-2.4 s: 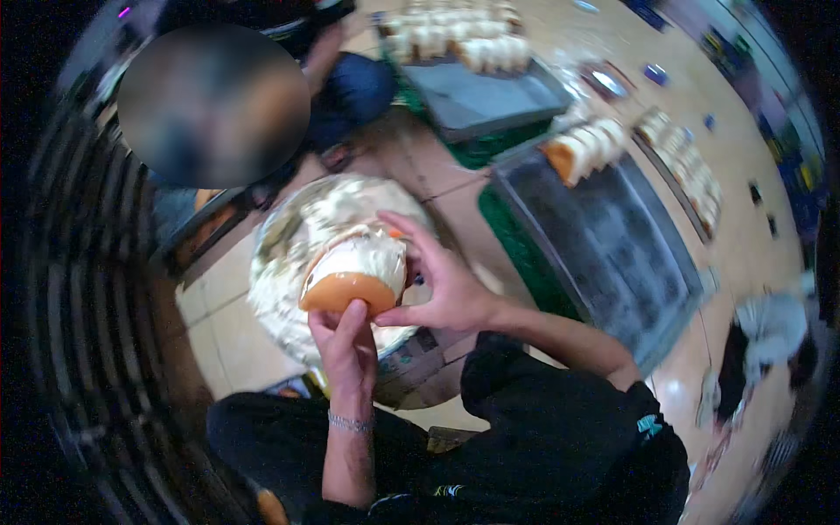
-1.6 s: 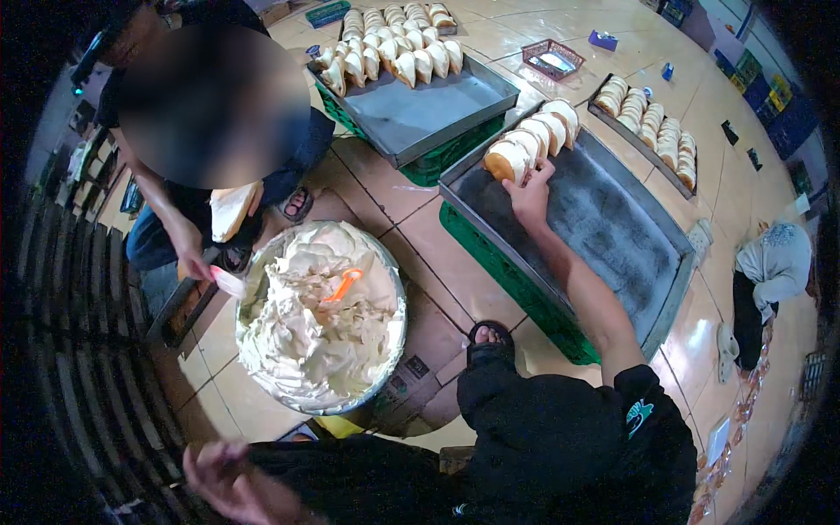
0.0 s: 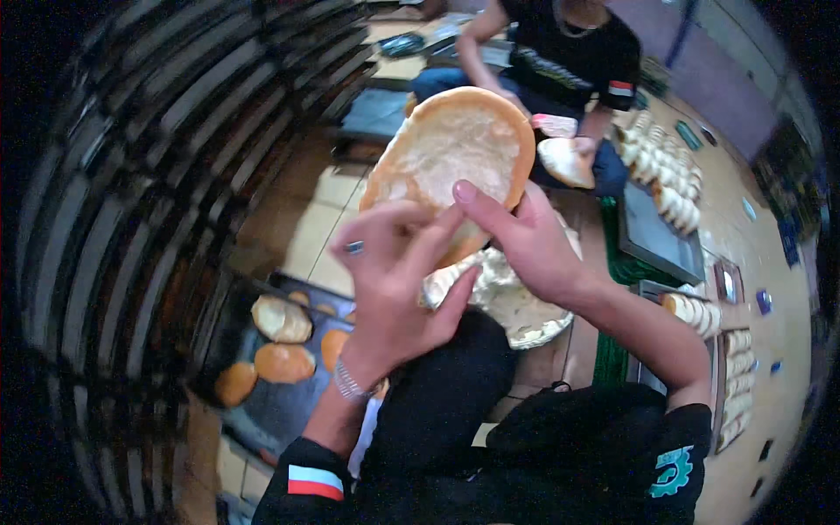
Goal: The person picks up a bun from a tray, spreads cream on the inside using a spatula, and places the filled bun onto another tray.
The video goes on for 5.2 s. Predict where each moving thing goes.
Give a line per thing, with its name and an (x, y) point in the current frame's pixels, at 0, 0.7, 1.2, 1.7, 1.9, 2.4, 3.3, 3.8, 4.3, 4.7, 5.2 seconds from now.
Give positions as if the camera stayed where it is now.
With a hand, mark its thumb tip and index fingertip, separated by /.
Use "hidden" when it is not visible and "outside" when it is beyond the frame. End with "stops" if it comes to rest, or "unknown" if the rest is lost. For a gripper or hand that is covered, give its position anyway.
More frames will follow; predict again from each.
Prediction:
golden split bun: (449, 171) (430, 230) (432, 216) (407, 196) (362, 182) (380, 251) (303, 201) (300, 178) (307, 168) (309, 169) (327, 177)
orange spatula: (388, 237) (388, 237) (388, 237) (388, 237) (388, 237) (488, 215) (497, 171) (481, 167) (488, 170) (477, 193) (460, 214)
left hand: (439, 272)/(422, 214) (406, 235)/(410, 217) (424, 248)/(419, 218) (397, 208)/(384, 186) (335, 197)/(343, 175) (353, 269)/(355, 243) (262, 225)/(278, 202) (254, 209)/(267, 176) (259, 189)/(275, 164) (260, 191)/(278, 167) (278, 197)/(295, 179)
right hand: (451, 202)/(442, 179) (485, 274)/(460, 243) (471, 227)/(466, 209) (459, 203)/(474, 166) (497, 156)/(506, 138) (517, 221)/(520, 217) (520, 164)/(529, 154) (511, 166)/(522, 164) (516, 165)/(520, 157) (497, 188)/(506, 181) (478, 209)/(489, 207)

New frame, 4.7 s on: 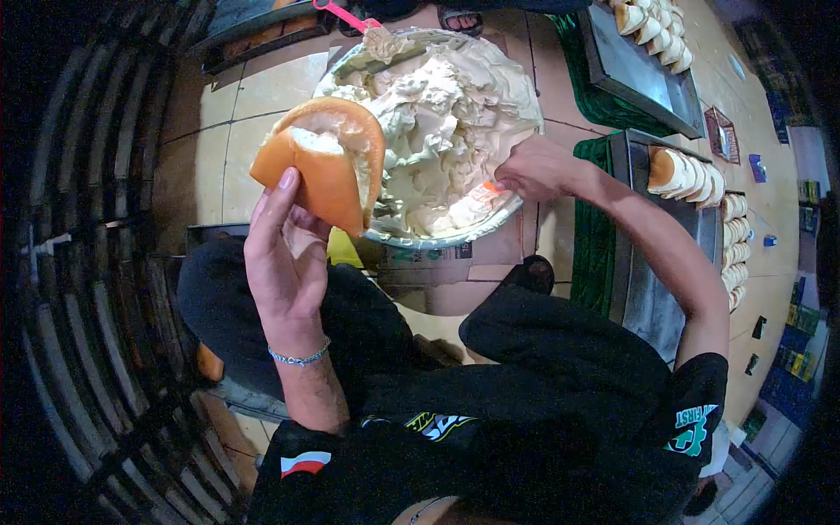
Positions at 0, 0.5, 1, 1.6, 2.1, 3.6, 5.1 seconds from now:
golden split bun: (322, 163) (339, 172) (349, 191) (435, 242) (428, 247) (408, 228) (423, 240)
orange spatula: (486, 192) (469, 213) (480, 223) (519, 188) (500, 223) (460, 196) (517, 159)
left hand: (272, 183)/(291, 161) (289, 190)/(307, 173) (306, 202)/(325, 189) (379, 234)/(410, 220) (382, 234)/(417, 212) (373, 220)/(392, 207) (415, 251)/(408, 213)
right hand: (506, 188)/(514, 181) (486, 208)/(497, 206) (501, 225)/(511, 236) (533, 211)/(517, 187) (528, 231)/(510, 205) (504, 224)/(496, 195) (549, 182)/(541, 170)

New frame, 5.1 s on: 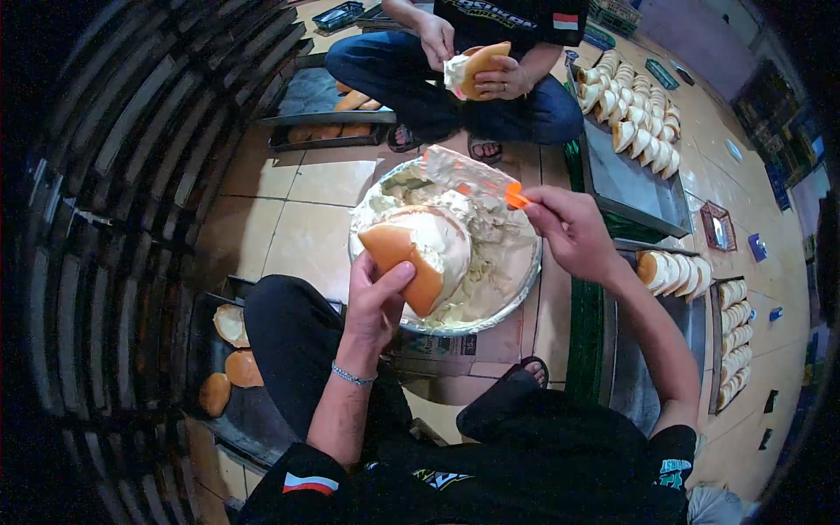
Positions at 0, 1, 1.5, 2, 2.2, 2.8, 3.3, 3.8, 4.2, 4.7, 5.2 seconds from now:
golden split bun: (415, 259) (409, 266) (399, 256) (377, 241) (396, 252) (398, 260) (394, 257) (362, 238) (374, 244) (384, 249) (369, 242)
orange spatula: (496, 188) (480, 210) (470, 229) (449, 306) (492, 222) (519, 225) (466, 235) (447, 308) (458, 237) (445, 271) (443, 311)
left hand: (408, 266)/(403, 235) (380, 258)/(398, 238) (380, 250)/(389, 232) (355, 237)/(373, 225) (365, 243)/(386, 231) (359, 251)/(397, 228) (378, 249)/(391, 233) (352, 238)/(360, 222) (408, 256)/(353, 218) (406, 249)/(367, 223) (400, 241)/(353, 220)
right hand: (527, 211)/(521, 201) (519, 225)/(508, 212) (522, 245)/(507, 228) (506, 313)/(484, 294) (526, 253)/(511, 228) (561, 236)/(543, 217) (528, 252)/(505, 234) (499, 311)/(481, 290) (485, 282)/(467, 269) (474, 329)/(464, 289) (495, 340)/(472, 310)

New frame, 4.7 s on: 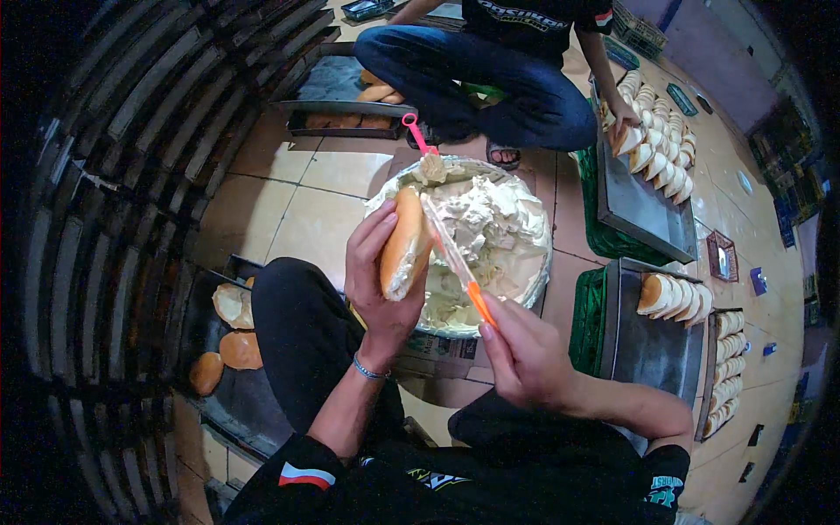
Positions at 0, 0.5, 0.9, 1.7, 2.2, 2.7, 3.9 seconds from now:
golden split bun: (406, 243) (389, 234) (396, 239) (522, 261) (649, 285) (641, 288) hidden
golden split bun: (240, 350) (240, 350) (240, 350) (240, 350) (240, 350) (240, 350) (209, 339)
orange spatula: (463, 272) (457, 312) (523, 187) (540, 231) (548, 253) stops
left hand: (426, 246)/(392, 215) (421, 237)/(377, 210) (408, 254)/(382, 218) (516, 287)/(495, 241) (522, 302)/(516, 267) (495, 286)/(490, 255) (222, 335)/(214, 338)
right hand: (487, 331)/(482, 291) (505, 345)/(488, 313) (548, 234)/(543, 227) (524, 310)/(552, 229) (634, 292)/(662, 294) (629, 296)/(655, 304) (390, 238)/(380, 218)

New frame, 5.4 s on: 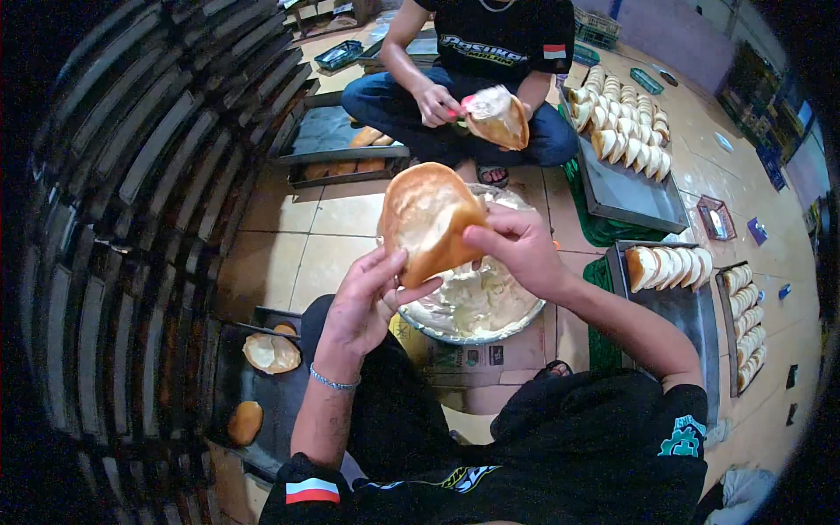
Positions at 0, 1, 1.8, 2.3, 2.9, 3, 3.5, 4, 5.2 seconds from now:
golden split bun: (430, 223) (431, 214) (405, 223) (428, 249) (403, 257) (405, 258) (391, 257) (390, 258) (428, 263)
orange spatula: (555, 245) (555, 245) (555, 245) (517, 262) (517, 235) (510, 242) (501, 268) (500, 268) (533, 204)
left hand: (402, 253)/(418, 235) (413, 230)/(407, 222) (382, 227)/(393, 215) (388, 259)/(400, 243) (359, 270)/(373, 256) (362, 272)/(377, 256) (350, 271)/(360, 261) (352, 269)/(365, 262) (394, 268)/(408, 257)
right hand: (465, 245)/(461, 247) (461, 212)/(471, 207) (477, 249)/(476, 223) (537, 261)/(538, 261) (549, 236)/(553, 234) (533, 242)/(540, 239) (513, 267)/(523, 272) (514, 270)/(520, 288) (562, 217)/(553, 204)

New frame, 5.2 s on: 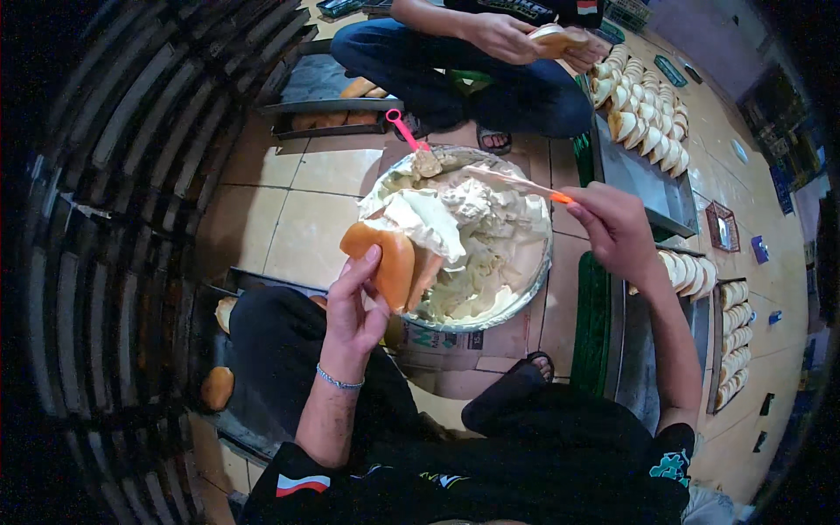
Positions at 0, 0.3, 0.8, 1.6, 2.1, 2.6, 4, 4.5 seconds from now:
golden split bun: (400, 249) (398, 256) (370, 236) (422, 243) (403, 237) (429, 261) (390, 236) (391, 239)
orange spatula: (538, 190) (473, 211) (503, 215) (509, 241) (448, 288) (530, 201) (461, 285) (520, 314)
left hand: (362, 251)/(380, 236) (372, 252)/(380, 234) (348, 233)/(360, 220) (450, 261)/(407, 209) (422, 250)/(387, 203) (430, 272)/(420, 230) (377, 230)/(386, 219) (370, 232)/(376, 220)
right hand: (572, 213)/(563, 195) (527, 223)/(517, 207) (535, 248)/(528, 233) (535, 268)/(525, 261) (499, 345)/(481, 312) (551, 225)/(548, 211) (503, 305)/(492, 287) (555, 345)/(542, 318)

